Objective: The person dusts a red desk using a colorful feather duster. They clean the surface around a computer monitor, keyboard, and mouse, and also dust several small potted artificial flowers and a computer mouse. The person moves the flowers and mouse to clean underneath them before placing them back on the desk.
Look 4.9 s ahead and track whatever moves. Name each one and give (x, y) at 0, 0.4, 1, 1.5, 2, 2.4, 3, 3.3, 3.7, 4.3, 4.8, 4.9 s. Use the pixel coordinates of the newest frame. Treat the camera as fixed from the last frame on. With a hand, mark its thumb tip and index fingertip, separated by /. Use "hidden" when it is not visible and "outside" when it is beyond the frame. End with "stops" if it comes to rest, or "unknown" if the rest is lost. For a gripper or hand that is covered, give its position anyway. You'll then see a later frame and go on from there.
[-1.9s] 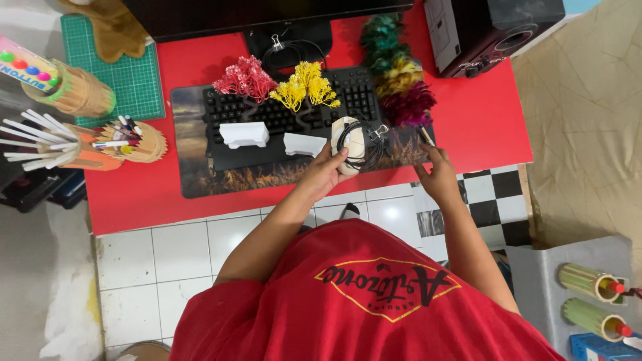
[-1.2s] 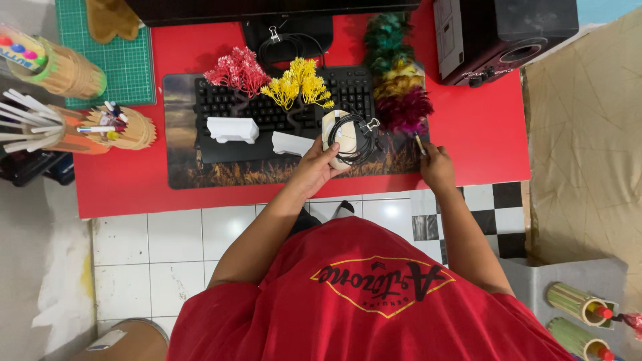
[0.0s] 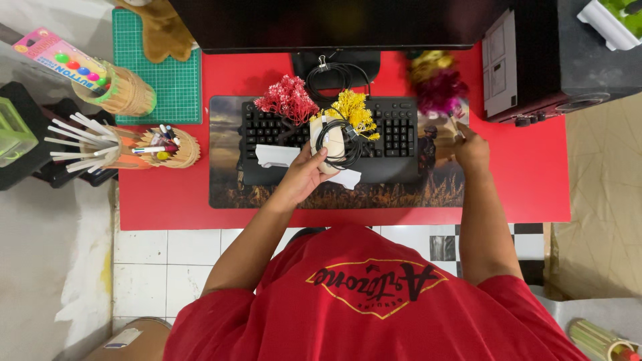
colorful feather duster: (434, 75) (423, 69) (395, 96) (403, 89) (428, 61) (405, 80) (465, 141) (411, 104) (379, 69) (425, 61) (405, 63) (420, 57)
white mouse with coiled black cable: (331, 141) (338, 142) (345, 143) (348, 147) (359, 156) (358, 157) (357, 155) (362, 159) (351, 167) (367, 163) (376, 162) (376, 160)
left hand: (322, 149)/(327, 136) (330, 148)/(333, 134) (336, 150)/(340, 138) (341, 154)/(344, 139) (352, 163)/(353, 147) (351, 164)/(353, 151) (351, 162)/(352, 148) (355, 166)/(356, 152) (344, 175)/(345, 160) (360, 170)/(362, 155) (369, 168)/(371, 153) (368, 168)/(370, 152)
right hand: (458, 135)/(459, 120) (445, 129)/(445, 115) (462, 146)/(455, 129) (468, 136)/(462, 117) (449, 120)/(448, 104) (467, 136)/(462, 121) (516, 205)/(515, 190) (469, 164)/(464, 151) (441, 113)/(435, 100) (449, 128)/(446, 114) (446, 123)/(442, 107) (446, 120)/(442, 104)

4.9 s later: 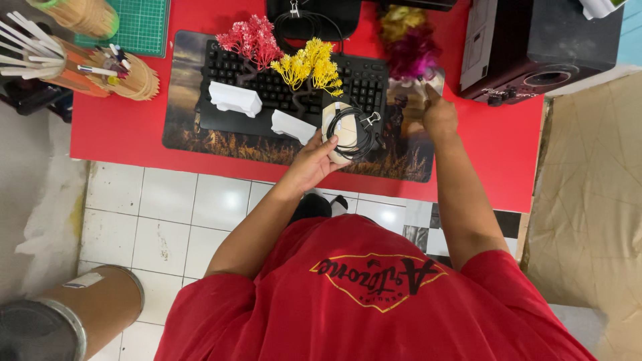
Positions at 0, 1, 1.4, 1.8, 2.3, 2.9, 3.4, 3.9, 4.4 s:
colorful feather duster: (405, 32) (417, 110) (425, 169) (453, 188) (591, 164) (417, 132) (403, 108) (396, 174) (402, 154)
white mouse with coiled black cable: (343, 132) (341, 123) (350, 126) (361, 129) (360, 129) (341, 118) (321, 117) (326, 115) (310, 122)
left hand: (333, 138)/(340, 124) (331, 131)/(337, 116) (340, 133)/(347, 118) (350, 134)/(357, 120) (349, 134)/(358, 121) (330, 126)/(339, 112) (309, 125)/(321, 110) (314, 123)/(325, 112) (299, 129)/(310, 116)
right hand: (427, 105)/(425, 87) (460, 186)/(459, 170) (499, 226)/(493, 209) (530, 247)/(524, 231) (567, 241)/(571, 237) (482, 191)/(483, 184) (468, 164)/(471, 157) (477, 202)/(478, 193) (477, 191)/(477, 182)

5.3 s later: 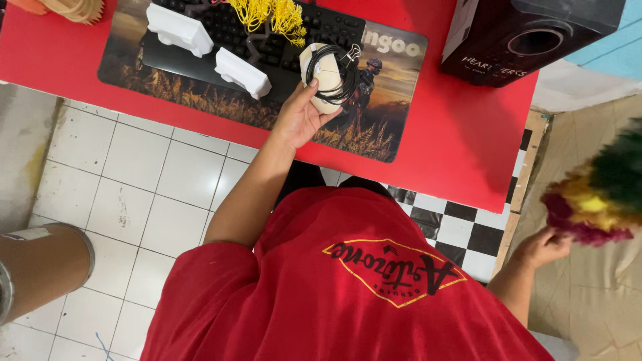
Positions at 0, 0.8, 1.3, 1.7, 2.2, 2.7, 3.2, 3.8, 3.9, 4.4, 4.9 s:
colorful feather duster: (597, 196) (306, 15) (326, 11) outside stops
white mouse with coiled black cable: (325, 77) (336, 94) (353, 119) (361, 120) (379, 99) (378, 100) (377, 98) stops
left hand: (312, 80)/(324, 71) (322, 101)/(333, 83) (345, 120)/(351, 112) (356, 120)/(361, 114) (381, 105)/(367, 82) (369, 125)/(356, 93) (364, 126)/(364, 92) (366, 129)/(363, 96) (366, 129)/(363, 95) (368, 132)/(366, 95) (370, 140)/(371, 98)
right hand: (560, 218)/(552, 220) (381, 75)/(376, 58) (399, 100)/(392, 93) (419, 80)/(411, 52) (395, 108)/(404, 86) (391, 116)/(409, 93) (382, 126)/(399, 97) (387, 121)/(390, 110) (387, 122)/(390, 111) (388, 123)/(398, 104) (412, 75)/(421, 61)

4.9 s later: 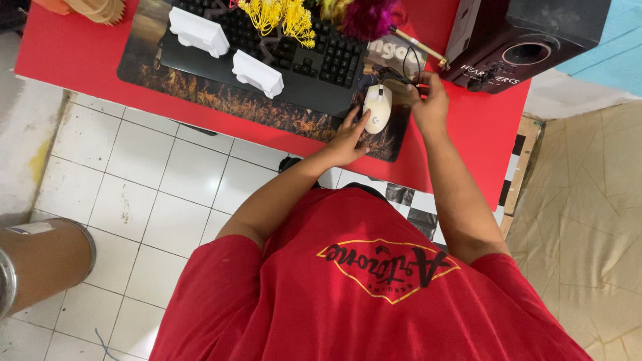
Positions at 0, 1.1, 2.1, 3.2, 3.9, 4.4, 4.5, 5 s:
colorful feather duster: (351, 12) (351, 12) (351, 12) (351, 12) (351, 12) (351, 12) (337, 22) (303, 9)
white mouse with coiled black cable: (378, 107) (358, 107) (363, 115) (365, 104) (365, 96) (349, 102) stops
yellow artificial plant in white pot: (267, 43) (267, 43) (267, 43) (267, 43) (267, 43) (267, 43) (267, 43) (248, 68)
left hand: (366, 151)/(369, 110) (365, 152)/(371, 118) (354, 160)/(372, 134) (353, 148)/(367, 123) (354, 142)/(367, 115) (311, 146)/(319, 122) (284, 137)/(289, 117) (218, 114)/(221, 84)
right hand: (409, 89)/(417, 77) (392, 98)/(407, 91) (407, 104)/(409, 86) (378, 132)/(383, 110) (380, 126)/(381, 104) (388, 69)/(384, 48) (389, 66)/(385, 49) (346, 47)/(341, 35)

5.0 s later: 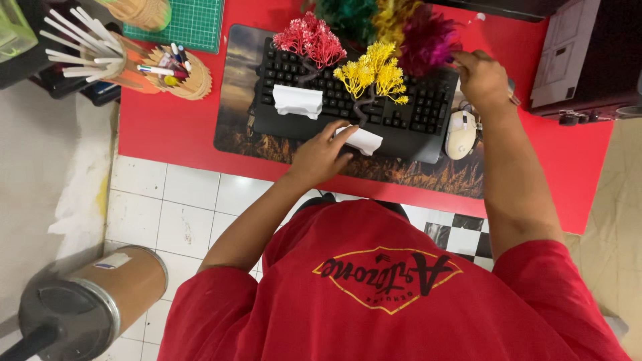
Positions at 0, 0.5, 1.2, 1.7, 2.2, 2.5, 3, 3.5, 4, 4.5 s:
colorful feather duster: (397, 27) (419, 53) (421, 112) (411, 128) (407, 158) (409, 173) (433, 178) (409, 169) (404, 119) (433, 90)
yellow artificial plant in white pot: (366, 102) (357, 91) (348, 94) (336, 107) (343, 100) (342, 96) (329, 106) (295, 100) (311, 96) (328, 95)
left hand: (350, 155)/(355, 127) (361, 144)/(356, 123) (375, 151)/(374, 139) (367, 164)/(367, 155) (360, 160)/(362, 152) (357, 158)/(359, 150) (341, 165)/(343, 157) (319, 156)/(319, 149) (329, 149)/(331, 141) (342, 146)/(344, 139)
right hand: (461, 67)/(457, 55) (468, 123)/(473, 106) (461, 178)/(459, 159) (458, 187)/(456, 172) (449, 211)/(449, 197) (453, 223)/(450, 209) (470, 228)/(471, 220) (459, 213)/(461, 205) (455, 176)/(455, 163) (462, 163)/(464, 144)

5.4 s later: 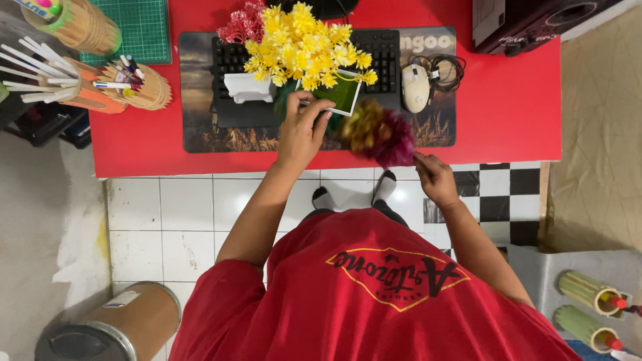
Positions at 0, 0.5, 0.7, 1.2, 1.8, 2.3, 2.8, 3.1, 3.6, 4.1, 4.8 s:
colorful feather duster: (361, 127) (356, 34) (356, 34) (356, 34) (356, 34) (356, 34) (356, 34) (356, 34) (356, 34) (356, 34) (361, 37)
yellow artificial plant in white pot: (313, 64) (398, 56) (445, 60) (518, 80) (526, 91) (525, 84) (529, 83) (527, 83) (529, 83) (546, 86) (546, 86)
left hand: (330, 113)/(330, 105) (389, 116)/(391, 106) (424, 121)/(429, 106) (473, 122)/(475, 89) (479, 119)/(480, 89) (470, 121)/(474, 86) (467, 123)/(477, 85) (467, 124)/(479, 86) (469, 123)/(476, 84) (421, 124)/(424, 98) (238, 160)/(232, 142)
right hand: (418, 166)/(413, 151) (433, 94)/(425, 77) (450, 95)/(444, 82) (524, 108)/(522, 95) (523, 104)/(523, 95) (511, 117)/(522, 99) (513, 116)/(531, 95) (510, 117)/(530, 96) (512, 121)/(536, 95) (459, 144)/(457, 137) (396, 113)/(398, 87)

